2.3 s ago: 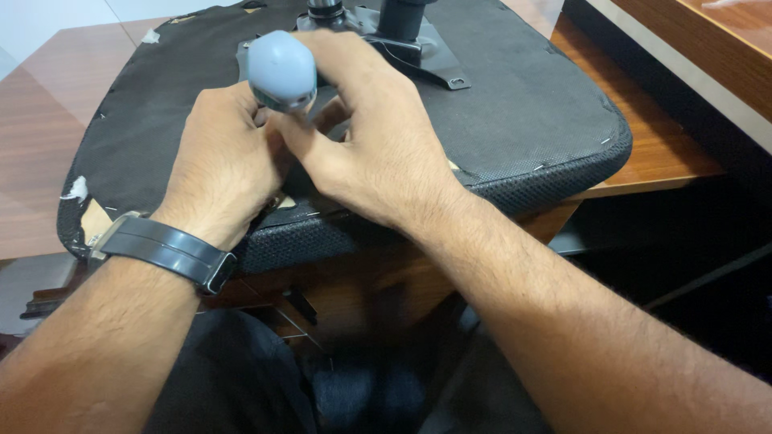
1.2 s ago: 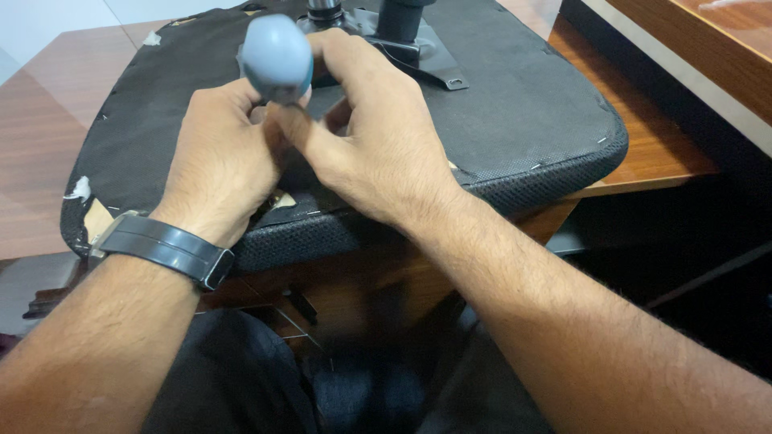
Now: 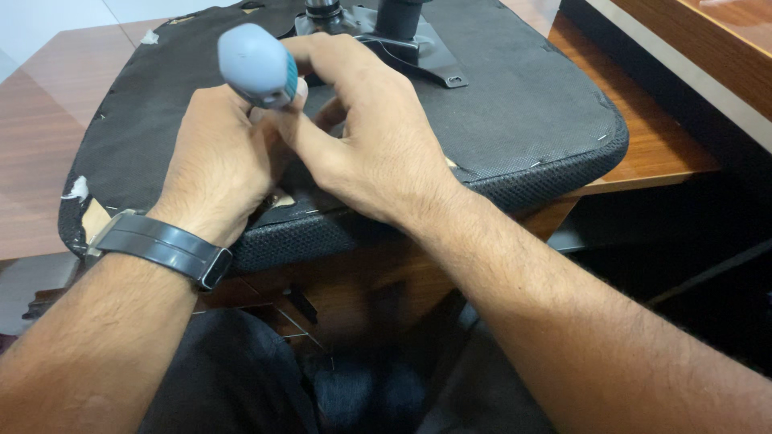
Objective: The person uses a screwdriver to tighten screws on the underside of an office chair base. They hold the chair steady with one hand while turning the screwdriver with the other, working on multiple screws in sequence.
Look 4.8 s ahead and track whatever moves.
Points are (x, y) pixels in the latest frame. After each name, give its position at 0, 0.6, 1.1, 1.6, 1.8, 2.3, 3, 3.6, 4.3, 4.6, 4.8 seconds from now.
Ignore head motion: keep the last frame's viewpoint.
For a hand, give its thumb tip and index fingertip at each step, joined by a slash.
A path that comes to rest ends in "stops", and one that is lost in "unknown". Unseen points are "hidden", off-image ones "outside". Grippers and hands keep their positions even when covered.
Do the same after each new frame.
blue and teal screwdriver: (261, 69) (321, 87) (297, 80) (303, 78) (299, 82) (305, 71) (293, 83) (277, 60) (307, 74) (305, 84) (286, 71)
left hand: (297, 102)/(300, 132) (285, 129)/(327, 123) (279, 118)/(306, 120) (282, 123)/(314, 115) (287, 122)/(307, 118) (288, 120)/(307, 115) (293, 118)/(307, 123) (288, 112)/(302, 124) (280, 131)/(306, 125) (297, 112)/(313, 101) (295, 112)/(309, 115)
right hand: (270, 110)/(274, 50) (258, 110)/(306, 69) (252, 112)/(294, 72) (252, 113)/(292, 62) (257, 115)/(278, 56) (271, 111)/(288, 53) (254, 110)/(275, 49) (266, 99)/(278, 39) (255, 111)/(310, 72) (268, 114)/(278, 54) (282, 121)/(265, 47)

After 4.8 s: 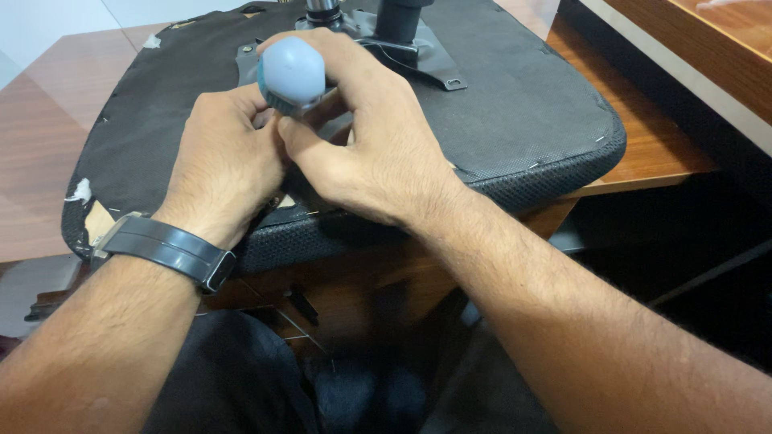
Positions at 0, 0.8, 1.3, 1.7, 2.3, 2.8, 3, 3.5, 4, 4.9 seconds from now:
blue and teal screwdriver: (291, 76) (300, 79) (286, 78) (300, 83) (295, 86) (279, 76) (278, 78) (315, 77) (318, 85) (310, 72)
left hand: (299, 116)/(312, 119) (299, 122)/(317, 117) (301, 125)/(308, 123) (290, 122)/(309, 119) (289, 123)/(311, 125) (294, 129)/(307, 128) (294, 127)/(305, 127) (297, 123)/(322, 113) (285, 128)/(319, 111) (278, 112)/(311, 110)
right hand: (286, 125)/(271, 53) (260, 114)/(285, 54) (257, 112)/(280, 56) (258, 111)/(284, 63) (265, 124)/(302, 78) (258, 117)/(273, 54) (269, 122)/(295, 75) (271, 110)/(313, 69) (266, 115)/(310, 75) (269, 117)/(315, 79)

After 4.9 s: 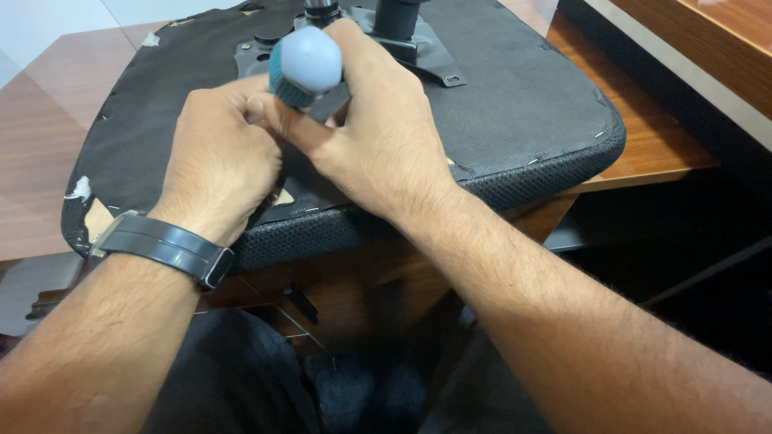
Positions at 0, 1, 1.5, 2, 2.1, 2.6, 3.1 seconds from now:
blue and teal screwdriver: (304, 69) (321, 79) (314, 89) (295, 81) (289, 84) (276, 79) (286, 86)
left hand: (273, 109)/(307, 107) (275, 127)/(297, 102) (278, 119)/(311, 106) (280, 115)/(300, 124) (285, 116)/(306, 120) (290, 122)/(306, 116) (293, 121)/(298, 133)
right hand: (263, 114)/(309, 75) (260, 101)/(317, 77) (255, 114)/(307, 74) (264, 119)/(297, 70) (257, 115)/(277, 49) (249, 107)/(266, 43) (248, 112)/(272, 59)

